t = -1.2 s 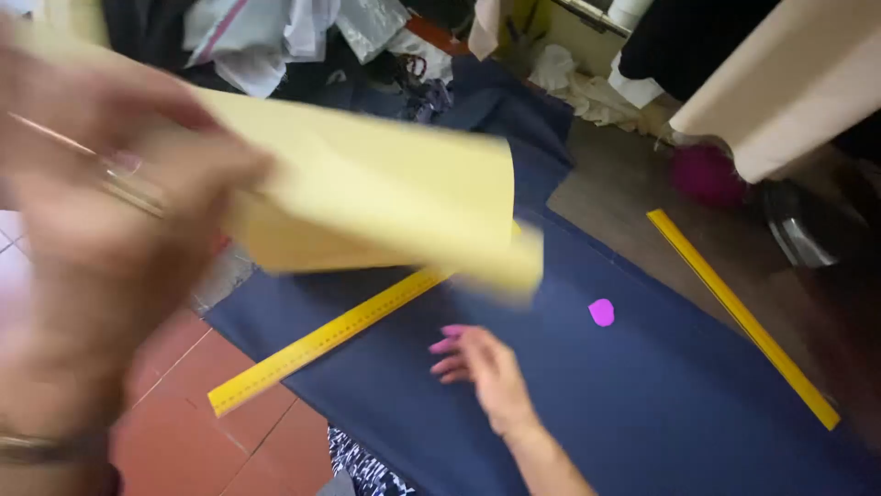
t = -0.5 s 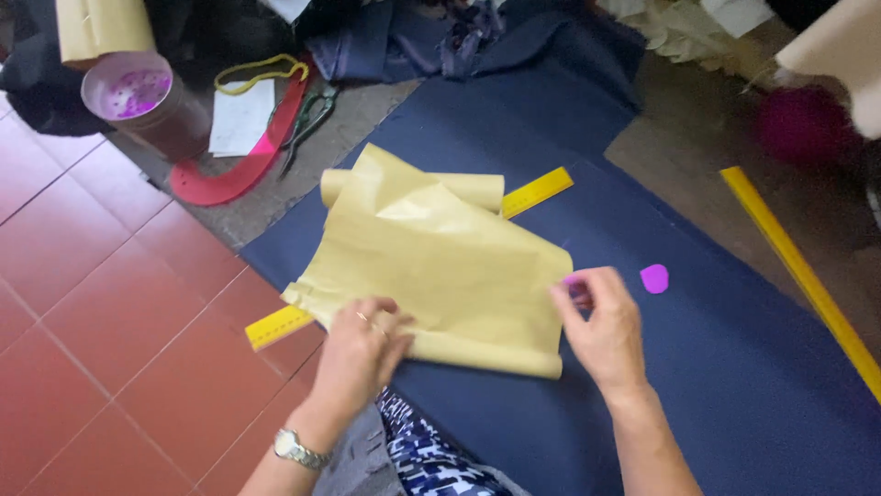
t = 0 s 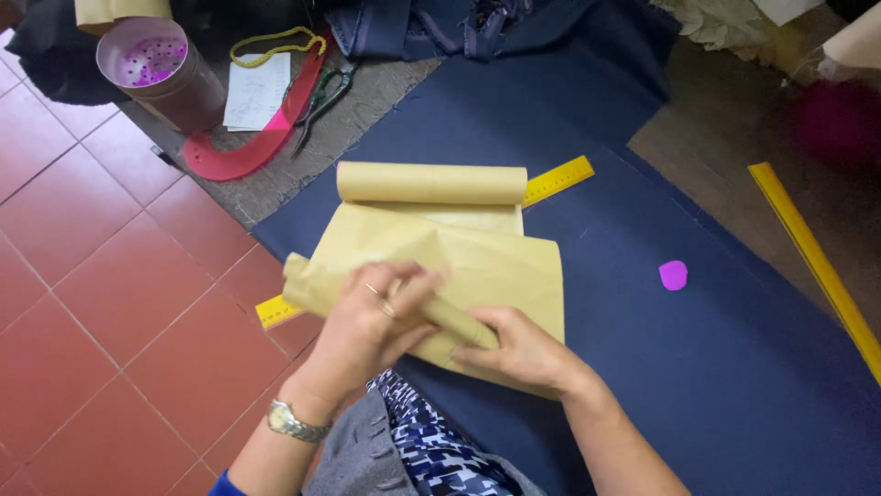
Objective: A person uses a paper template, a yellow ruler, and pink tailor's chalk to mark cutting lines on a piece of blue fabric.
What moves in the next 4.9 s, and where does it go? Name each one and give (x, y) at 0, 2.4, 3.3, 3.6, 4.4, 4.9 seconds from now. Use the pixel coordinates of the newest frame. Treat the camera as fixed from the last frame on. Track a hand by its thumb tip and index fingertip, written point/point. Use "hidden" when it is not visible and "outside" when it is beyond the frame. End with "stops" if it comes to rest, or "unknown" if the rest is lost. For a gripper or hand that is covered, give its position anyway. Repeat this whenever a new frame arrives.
tan paper pattern template: (434, 262) (447, 114) (464, 121) (464, 129) (455, 145) (456, 144)
right hand: (450, 361)/(451, 343) (580, 293)/(585, 290) (588, 263)/(572, 270) (553, 288)/(561, 289) (591, 279)/(610, 275) (523, 309)/(570, 274)

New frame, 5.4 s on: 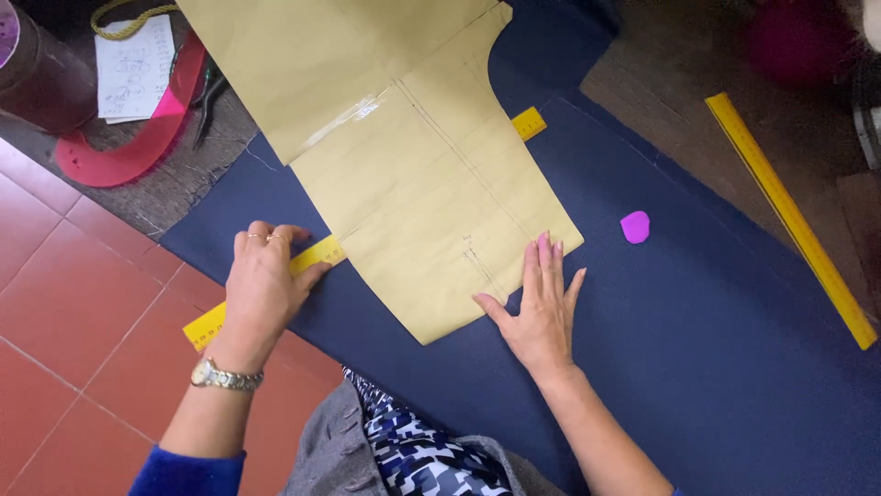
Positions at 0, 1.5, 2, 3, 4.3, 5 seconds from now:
long yellow ruler with printed scale: (333, 249) (390, 340) (414, 334) (391, 349) (395, 348) (399, 347)
left hand: (321, 271)/(302, 241) (339, 373)/(351, 338) (344, 369)/(356, 336) (349, 376)/(357, 343) stops
right hand: (474, 297)/(529, 245) (483, 294)/(526, 247) (501, 295)/(529, 256) (529, 291)/(523, 264) stops

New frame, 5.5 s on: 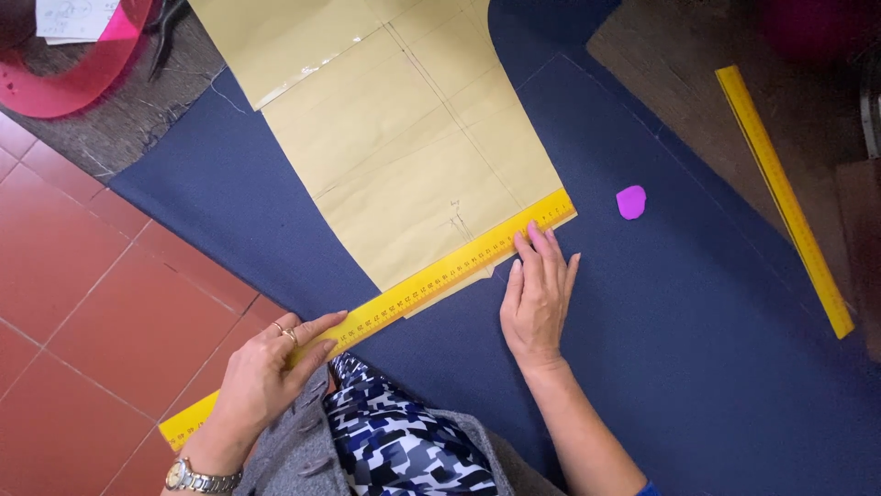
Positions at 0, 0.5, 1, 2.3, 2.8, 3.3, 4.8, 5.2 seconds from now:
long yellow ruler with printed scale: (377, 316) (377, 315) (378, 316) (379, 313) (378, 314) (378, 313) (689, 122) (704, 229)
left hand: (327, 347)/(338, 311) (327, 348)/(338, 312) (299, 328)/(302, 310) (385, 321)/(391, 295) (384, 321)/(392, 293) (382, 322)/(390, 291) (284, 80)/(231, 46) (229, 52)/(205, 48)
right hand: (519, 265)/(516, 237) (521, 266)/(515, 239) (519, 266)/(516, 239) (516, 266)/(515, 239) (517, 266)/(515, 239) (516, 265)/(515, 237) (635, 291)/(678, 280) (681, 314)/(720, 308)

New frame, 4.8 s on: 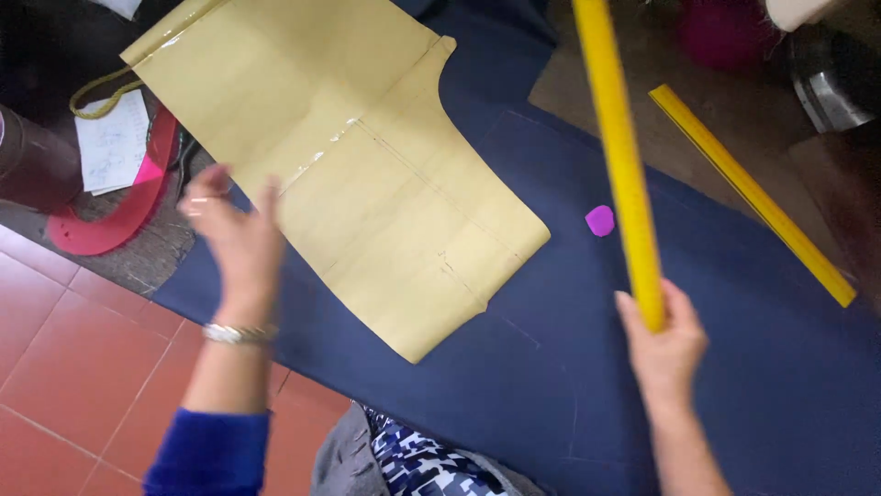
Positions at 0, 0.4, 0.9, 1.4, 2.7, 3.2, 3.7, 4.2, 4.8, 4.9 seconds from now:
tan paper pattern template: (344, 145) (344, 145) (342, 142) (356, 149) (282, 254) (282, 248) (283, 251) (280, 248) (287, 248) (287, 248)
long yellow ruler with printed scale: (621, 145) (671, 230) (678, 261) stops
left hand: (275, 187)/(231, 172) (231, 173)/(212, 174) (229, 170)/(207, 167) (242, 155)/(238, 156) (269, 355)/(244, 349) (409, 328)/(408, 290) (412, 328)/(402, 283) (415, 307)/(411, 269) (407, 290)/(388, 247) (407, 290)/(385, 246)
right hand: (617, 299)/(653, 282) (672, 312)/(707, 299) (510, 297)/(511, 287) (485, 314)/(479, 300) (472, 272)/(486, 271) (484, 274)/(487, 240) (475, 275)/(473, 251) (478, 272)/(476, 253) (486, 266)/(485, 250) (486, 267)/(485, 250)

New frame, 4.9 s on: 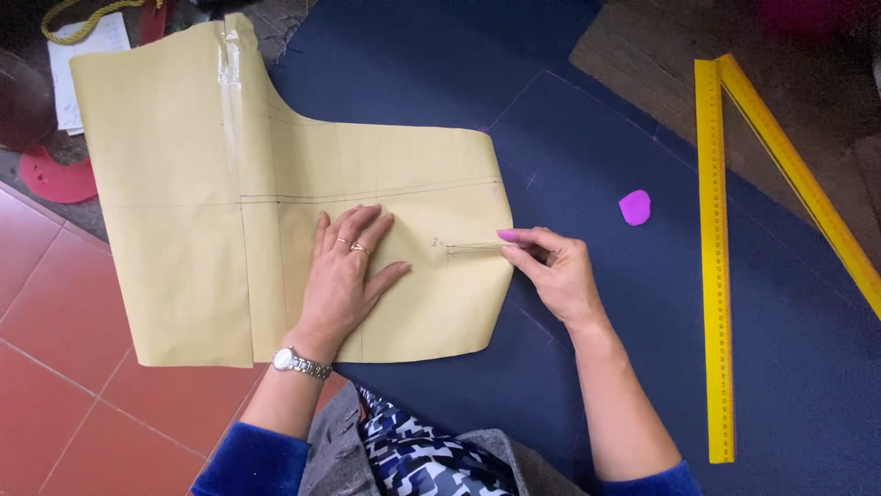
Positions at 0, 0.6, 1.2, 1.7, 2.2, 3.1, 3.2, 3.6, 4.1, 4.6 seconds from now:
tan paper pattern template: (279, 214) (270, 215) (264, 217) (261, 219) (266, 220) (293, 219) (300, 218) (300, 219) (278, 220) (276, 228)
left hand: (411, 270)/(390, 218) (463, 270)/(455, 226) (460, 262)/(453, 239) (457, 261)/(449, 242) (439, 259)/(433, 243) (264, 237)/(175, 202) (170, 249)/(48, 241) (137, 280)/(134, 282) (184, 249)/(123, 233) (466, 270)/(458, 257)
right hand: (500, 251)/(502, 232) (497, 253)/(498, 234) (495, 252)/(490, 239) (494, 250)/(491, 241) (498, 246)/(496, 239) (528, 242)/(525, 239) (529, 245)/(528, 241) (529, 248)/(527, 246) (523, 252)/(521, 251) (515, 258)/(514, 256)

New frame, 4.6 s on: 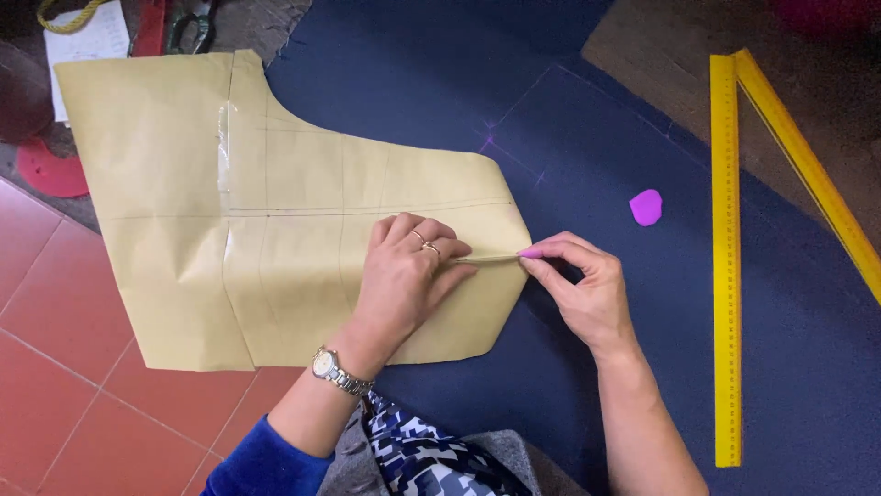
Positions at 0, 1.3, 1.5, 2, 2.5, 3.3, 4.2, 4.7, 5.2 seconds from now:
left hand: (472, 270)/(464, 256) (465, 271)/(460, 258) (504, 273)/(499, 258) (501, 267)/(494, 261) (506, 264)/(494, 256) (503, 267)/(501, 267) (491, 289)/(508, 266) (487, 281)/(506, 268) (485, 281)/(504, 269)
right hand: (521, 258)/(521, 256) (517, 262)/(517, 256) (515, 264)/(516, 259) (532, 259)/(532, 253) (524, 279)/(513, 271) (528, 283)/(515, 274) (534, 285)/(513, 271) (556, 277)/(539, 260) (547, 284)/(530, 268)

